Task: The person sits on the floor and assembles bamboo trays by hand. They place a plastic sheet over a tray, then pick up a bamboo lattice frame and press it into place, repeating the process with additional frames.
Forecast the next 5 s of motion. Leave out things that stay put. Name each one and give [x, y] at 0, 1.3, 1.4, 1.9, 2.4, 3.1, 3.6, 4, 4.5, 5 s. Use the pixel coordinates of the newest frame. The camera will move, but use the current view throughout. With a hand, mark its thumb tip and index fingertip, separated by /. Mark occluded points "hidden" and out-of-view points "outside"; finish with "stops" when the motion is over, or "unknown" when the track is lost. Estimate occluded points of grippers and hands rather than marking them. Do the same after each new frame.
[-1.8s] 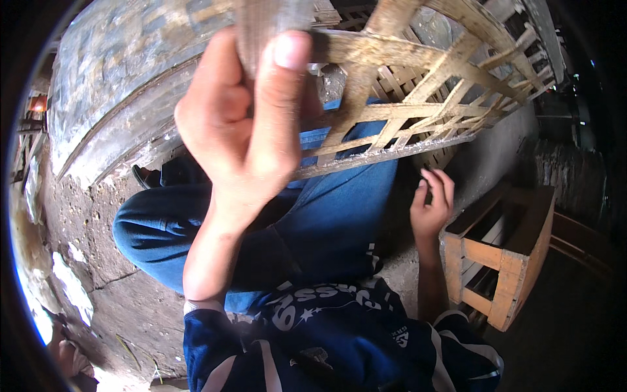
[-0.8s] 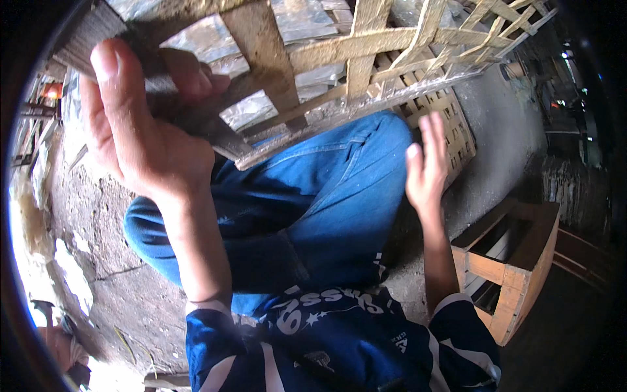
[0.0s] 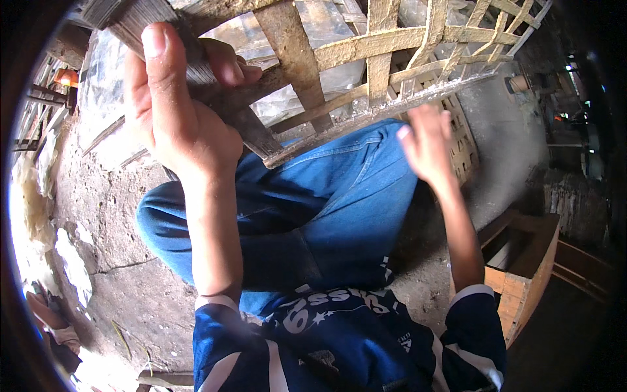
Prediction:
woven bamboo lattice frame: [377, 41] [467, 101] [466, 98] [451, 95] [458, 96] [454, 94] [446, 80] stops
left hand: [154, 28]/[192, 38] [385, 88]/[383, 83] [382, 85]/[380, 82] [359, 67]/[362, 76] [371, 71]/[371, 75] [374, 73]/[369, 78] [355, 57]/[356, 75] [354, 59]/[357, 75] [341, 57]/[348, 70] [319, 56]/[326, 68]
right hand: [401, 135]/[409, 113] [416, 167]/[419, 166] [425, 167]/[427, 167] [442, 184]/[452, 171] [376, 181]/[384, 175] [349, 183]/[360, 178] [340, 179]/[345, 162] [344, 169]/[340, 161] [367, 159]/[370, 155] [431, 203]/[431, 202]

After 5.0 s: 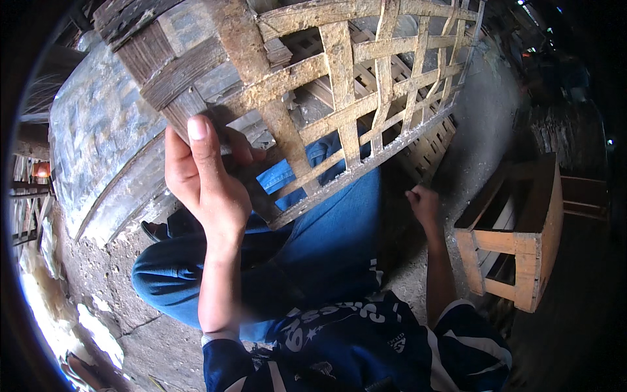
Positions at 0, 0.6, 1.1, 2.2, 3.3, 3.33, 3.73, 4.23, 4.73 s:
woven bamboo lattice frame: [341, 73] [348, 76] [365, 79] [347, 73] [350, 75] [350, 75] [348, 68] stops
left hand: [192, 118]/[215, 117] [205, 127]/[224, 121] [218, 136]/[233, 126] [193, 130]/[213, 123] [189, 131]/[211, 130] [190, 130]/[211, 129] [192, 124]/[214, 121] [198, 130]/[217, 118] [203, 129]/[220, 118]
right hand: [412, 186]/[413, 185] [419, 145]/[419, 123] [405, 142]/[411, 130] [406, 144]/[396, 135] [424, 143]/[416, 133] [411, 147]/[412, 133] [439, 135]/[442, 130] [406, 107]/[412, 92] [412, 95]/[409, 86]

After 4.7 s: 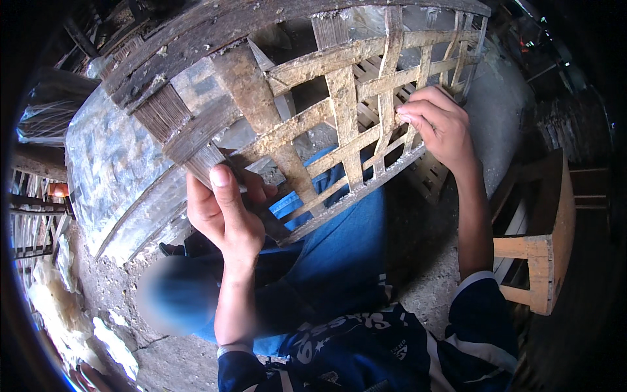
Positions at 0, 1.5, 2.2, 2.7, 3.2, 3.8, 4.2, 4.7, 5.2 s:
woven bamboo lattice frame: [343, 100] [343, 102] [346, 104] [343, 104] [356, 103] [350, 110] [370, 111] [378, 112] [380, 112]
left hand: [213, 166]/[228, 154] [204, 167]/[224, 163] [207, 171]/[226, 161] [204, 170]/[225, 163] [216, 170]/[234, 158] [209, 173]/[230, 158] [221, 182]/[236, 161] [231, 190]/[241, 162] [238, 188]/[247, 163]
right hand: [408, 114]/[404, 106] [451, 144]/[451, 129] [431, 145]/[434, 142] [410, 162]/[415, 154] [419, 149]/[421, 148] [412, 173]/[405, 156] [405, 169]/[402, 160] [404, 166]/[401, 161] [395, 170]/[395, 167]

